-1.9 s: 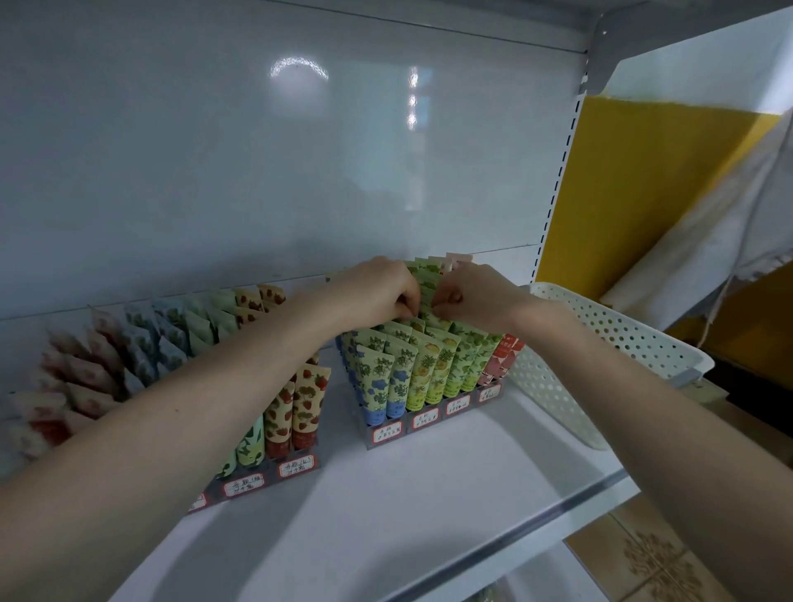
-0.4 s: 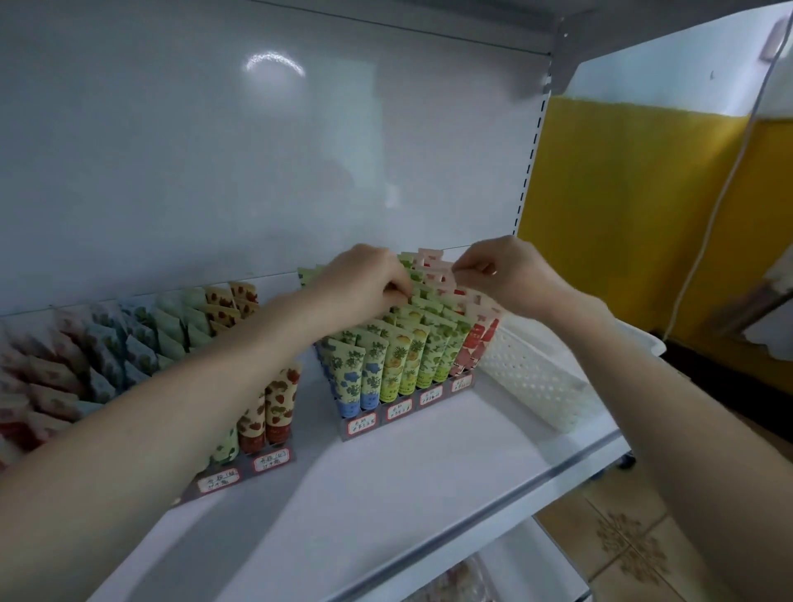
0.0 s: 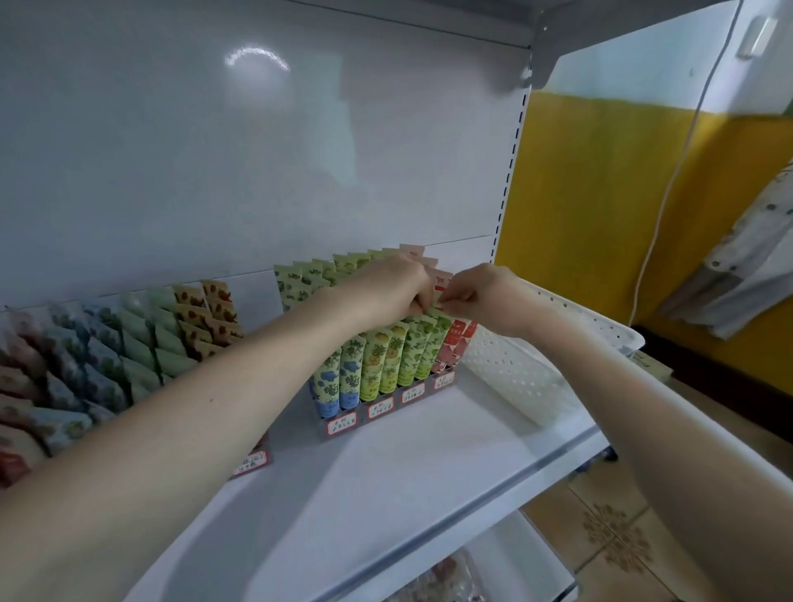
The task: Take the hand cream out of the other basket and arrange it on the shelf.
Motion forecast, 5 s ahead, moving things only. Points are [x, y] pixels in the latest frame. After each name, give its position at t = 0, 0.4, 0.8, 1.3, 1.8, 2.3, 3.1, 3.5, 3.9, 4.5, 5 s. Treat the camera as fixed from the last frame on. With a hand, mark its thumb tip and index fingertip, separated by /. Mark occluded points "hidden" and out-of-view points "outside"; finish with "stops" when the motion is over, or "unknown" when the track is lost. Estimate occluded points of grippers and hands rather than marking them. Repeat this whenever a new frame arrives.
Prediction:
left hand: [418, 305]/[428, 304] [416, 305]/[425, 307] [406, 302]/[419, 311] [406, 306]/[417, 309] [396, 286]/[412, 286] [390, 260]/[396, 258] [379, 267]/[390, 270] [374, 256]/[384, 256] [372, 249]/[379, 249] [360, 247]/[365, 249] [360, 248]/[366, 249]
right hand: [446, 302]/[443, 305] [444, 303]/[431, 305] [442, 303]/[428, 305] [444, 303]/[430, 305] [433, 284]/[423, 285] [430, 271]/[422, 275] [409, 272]/[402, 279] [397, 262]/[396, 265] [400, 258]/[396, 263] [385, 247]/[379, 249] [386, 245]/[379, 245]

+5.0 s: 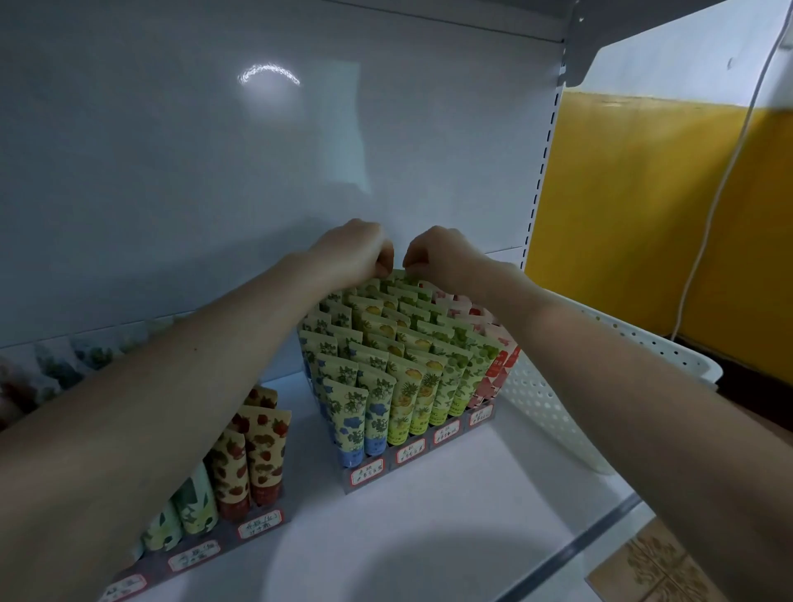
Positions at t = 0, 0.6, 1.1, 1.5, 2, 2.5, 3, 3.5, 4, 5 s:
left hand: [383, 268]/[389, 268] [418, 240]/[421, 242] [425, 257]/[425, 267] [445, 273]/[451, 270] [440, 280]/[449, 280] [454, 278]/[460, 277] [454, 295]/[458, 295] [481, 305]/[486, 304] [483, 298]/[487, 299] [495, 314]/[501, 323]
right hand: [411, 263]/[403, 263] [470, 236]/[464, 238] [439, 261]/[440, 265] [459, 251]/[462, 259] [466, 271]/[463, 277] [481, 274]/[483, 279] [469, 287]/[468, 292] [500, 295]/[498, 300] [509, 285]/[505, 290] [511, 322]/[511, 324]

